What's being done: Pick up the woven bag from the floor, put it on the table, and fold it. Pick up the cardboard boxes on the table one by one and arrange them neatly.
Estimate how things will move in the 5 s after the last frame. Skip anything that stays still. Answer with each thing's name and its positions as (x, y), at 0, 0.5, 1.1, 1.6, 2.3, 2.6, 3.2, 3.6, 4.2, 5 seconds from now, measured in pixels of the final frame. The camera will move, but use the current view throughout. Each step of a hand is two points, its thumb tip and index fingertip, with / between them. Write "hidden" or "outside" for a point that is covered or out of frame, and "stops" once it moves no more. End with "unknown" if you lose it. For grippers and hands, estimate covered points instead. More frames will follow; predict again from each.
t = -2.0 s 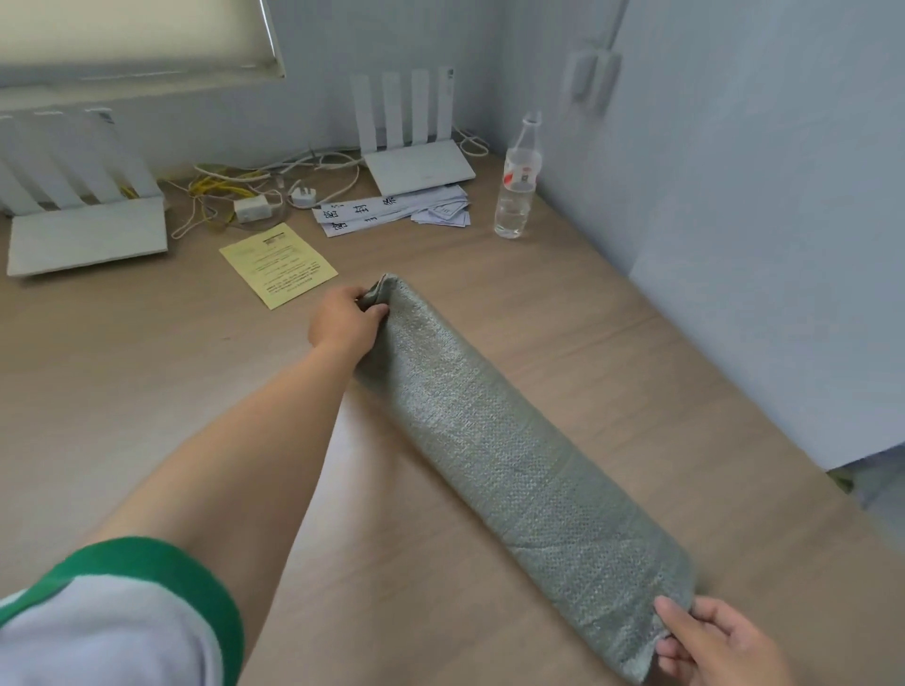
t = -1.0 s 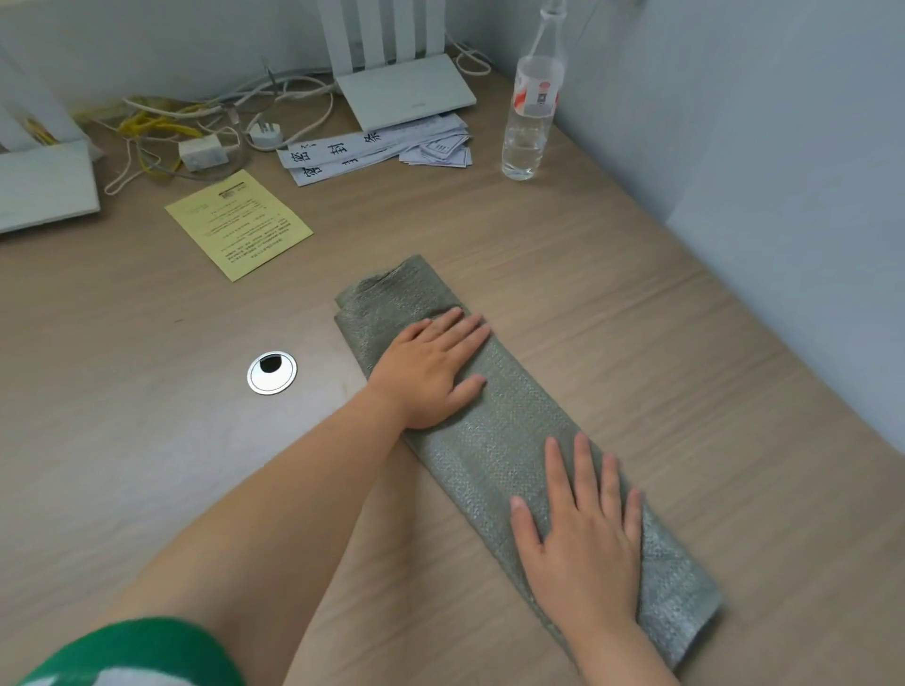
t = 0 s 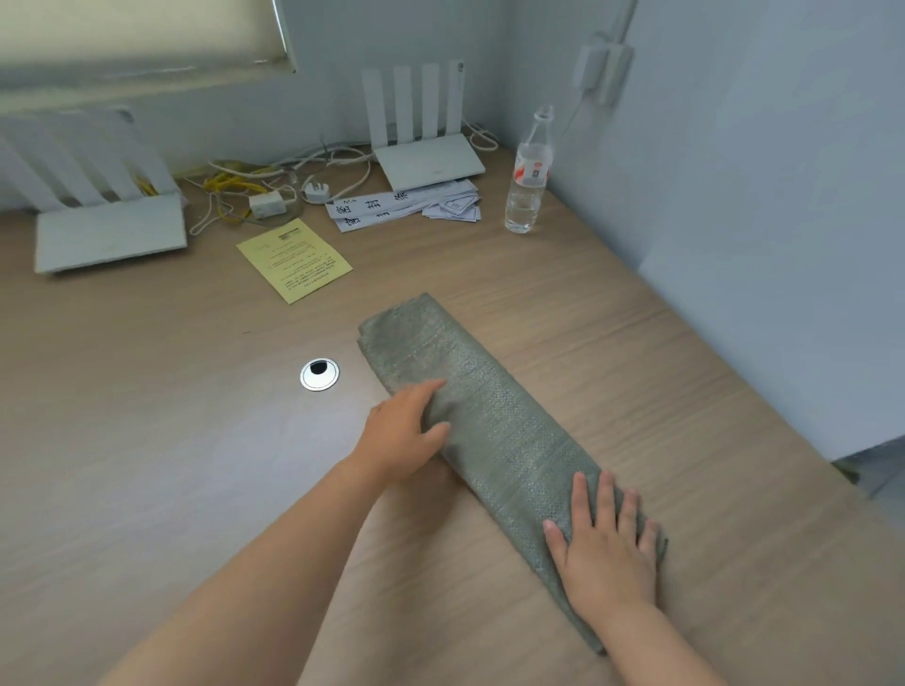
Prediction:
gray-green woven bag: (505, 446) (226, 460) stops
small flat cardboard box with white label: hidden hidden hidden hidden outside outside outside outside outside (267, 447)
left hand: (448, 425)/(440, 383) outside unknown
right hand: (550, 510)/(582, 493) outside/(229, 604) unknown

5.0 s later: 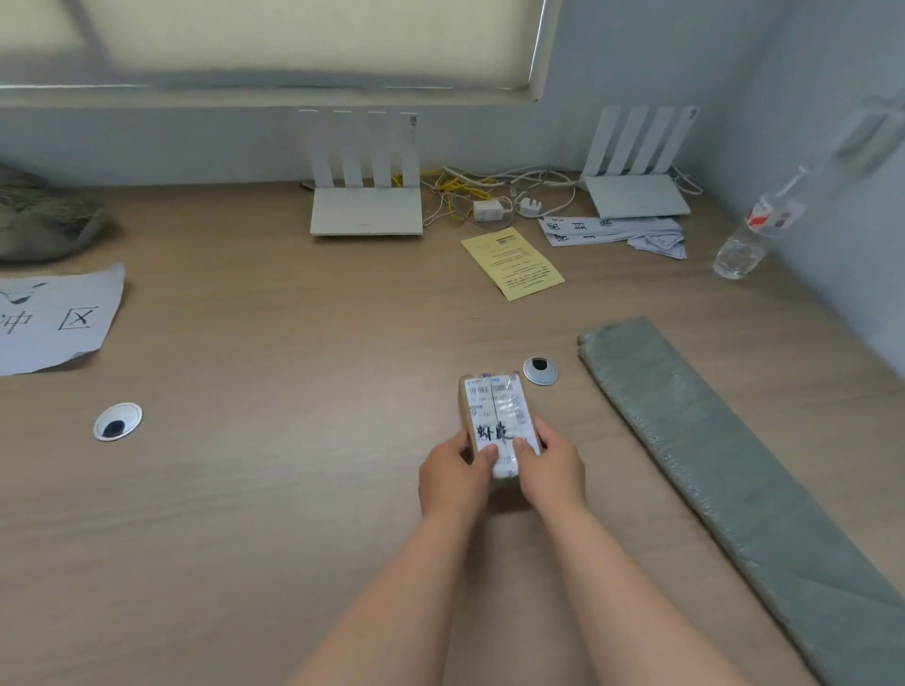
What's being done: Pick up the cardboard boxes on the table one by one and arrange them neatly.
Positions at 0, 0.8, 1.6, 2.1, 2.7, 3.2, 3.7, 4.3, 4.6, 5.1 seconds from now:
small flat cardboard box with white label: (498, 424) (506, 382) stops
taped cardboard box with red-cornered label: outside outside outside outside outside outside (536, 641) (526, 490) (531, 489) (551, 482)
left hand: (491, 450)/(495, 436) (417, 410)/(406, 385) unknown
right hand: (518, 445)/(509, 423) (476, 407)/(486, 378) outside outside outside outside outside/(566, 656) (573, 521)/(557, 486) (576, 510)/(584, 476) (180, 668)/(165, 629)

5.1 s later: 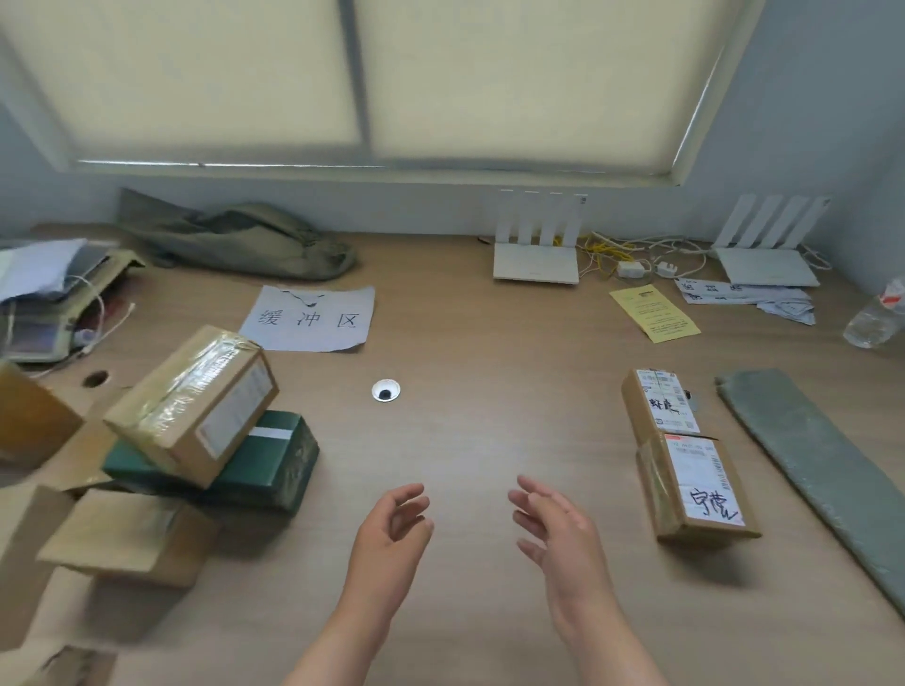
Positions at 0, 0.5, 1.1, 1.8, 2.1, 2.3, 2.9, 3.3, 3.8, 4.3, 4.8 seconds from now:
cardboard box with yellowish tape and plain printed label: (163, 410) (163, 410) (151, 426) (349, 470) (480, 489) (544, 504) (577, 465) (588, 413) (596, 402) stops
left hand: (427, 525)/(429, 492) (91, 492)/(82, 460) (86, 433)/(77, 424) (263, 492)/(297, 476) (440, 519)/(430, 486) (525, 531)/(496, 496) (595, 488)/(569, 467) (607, 429)/(588, 416) (613, 414)/(573, 400) (465, 448)/(448, 411) (147, 488)/(134, 455)
right hand: (529, 502)/(516, 484) (183, 477)/(179, 458) (172, 437)/(157, 420) (323, 512)/(363, 445) (484, 529)/(511, 490) (555, 538)/(575, 506) (609, 487)/(618, 459) (624, 423)/(626, 405) (623, 415)/(631, 400) (490, 440)/(489, 407) (196, 479)/(207, 443)

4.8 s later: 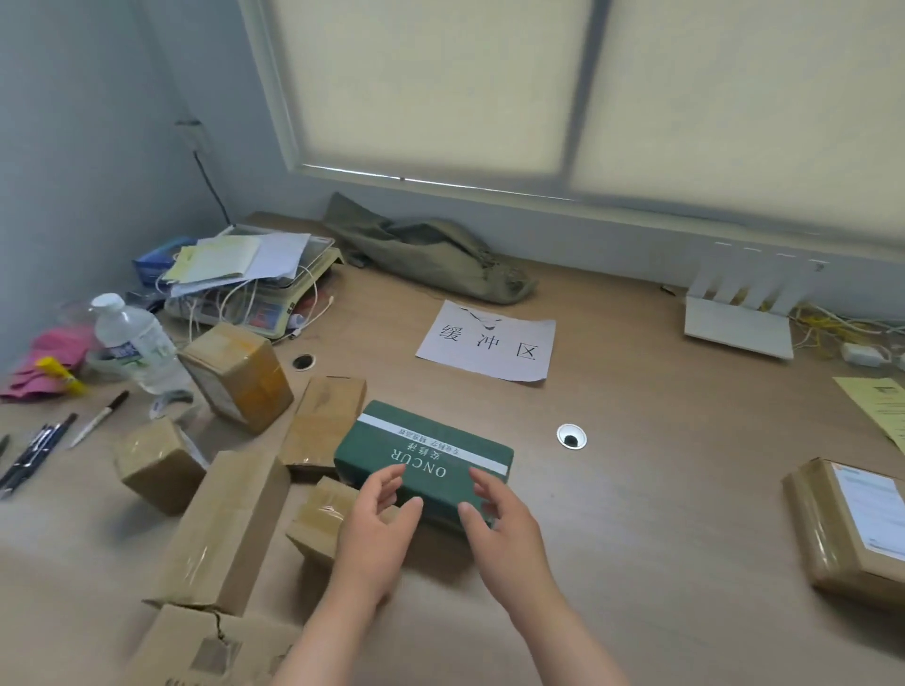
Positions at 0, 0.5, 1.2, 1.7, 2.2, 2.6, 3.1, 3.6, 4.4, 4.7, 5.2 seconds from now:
small taped cardboard box with handwritten label: (328, 523) (367, 540) (483, 577) outside outside (866, 681) (883, 654) stops
large torn cardboard box with printed size: (209, 651) (209, 651) (209, 651) (209, 651) (209, 651) (209, 651) (209, 651) (209, 651) (209, 651) outside outside
left hand: (416, 502)/(408, 466) (322, 531)/(326, 501) (430, 593)/(417, 580) outside outside outside outside/(890, 666) outside/(873, 670) (236, 611)/(235, 566) (148, 644)/(125, 605) (171, 649)/(192, 668)
right hand: (464, 507)/(467, 469) (378, 553)/(398, 516) (531, 606)/(540, 594) outside outside outside outside outside (320, 635)/(343, 602) (254, 667)/(303, 624) (346, 648)/(336, 673)

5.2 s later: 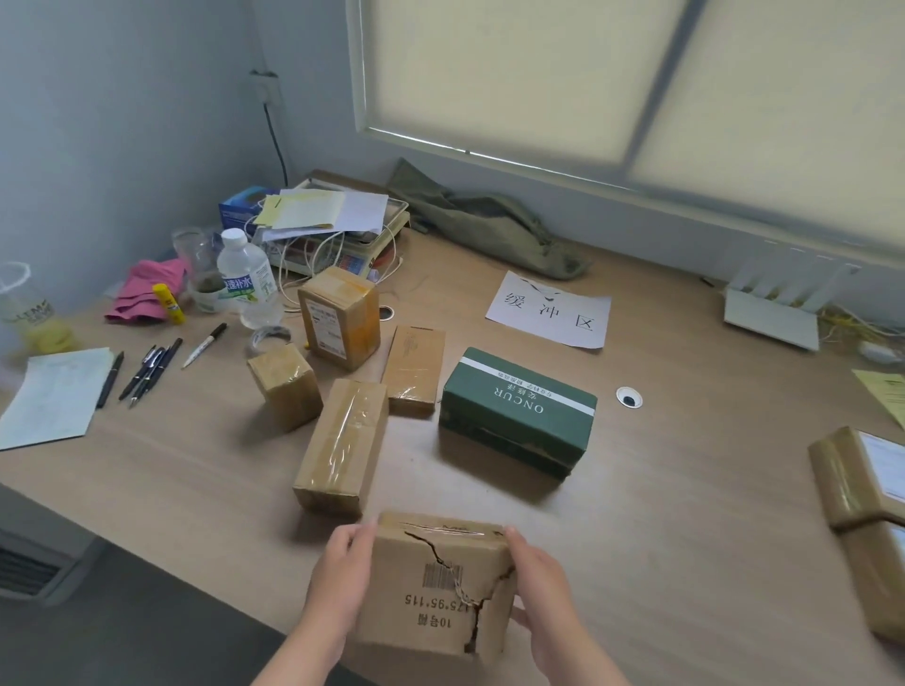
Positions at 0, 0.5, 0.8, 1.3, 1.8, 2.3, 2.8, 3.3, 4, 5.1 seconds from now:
large torn cardboard box with printed size: (433, 587) (541, 519) (569, 506) (678, 582) outside outside outside outside stops
long narrow taped cardboard box: (344, 446) (344, 446) (344, 446) (344, 446) (344, 446) (344, 446) (344, 446) (344, 446) (344, 446) (395, 436)
left hand: (368, 515)/(379, 534) (473, 509)/(480, 495) (506, 491)/(498, 499) (656, 575)/(625, 530) outside outside outside outside (488, 444)/(473, 410) (378, 458)/(363, 436)
right hand: (507, 527)/(492, 548) (629, 519)/(605, 527) (642, 539)/(632, 533) (748, 588)/(776, 583) outside outside outside outside (539, 456)/(540, 428) (388, 459)/(407, 445)

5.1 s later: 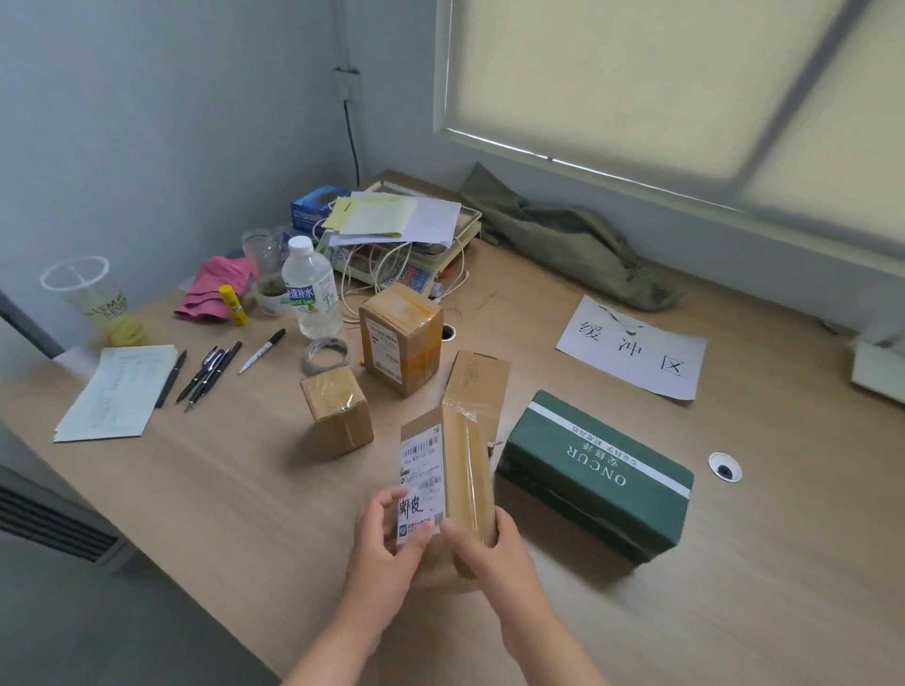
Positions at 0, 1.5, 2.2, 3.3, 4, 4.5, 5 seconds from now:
long narrow taped cardboard box: (447, 488) outside outside outside outside hidden hidden
left hand: (427, 525)/(413, 496) outside outside outside (566, 522)/(575, 479) (366, 406)/(365, 373) (307, 385)/(313, 361)
right hand: (439, 534)/(462, 513) outside outside outside (630, 541)/(632, 513) (428, 428)/(429, 412) (347, 383)/(366, 378)

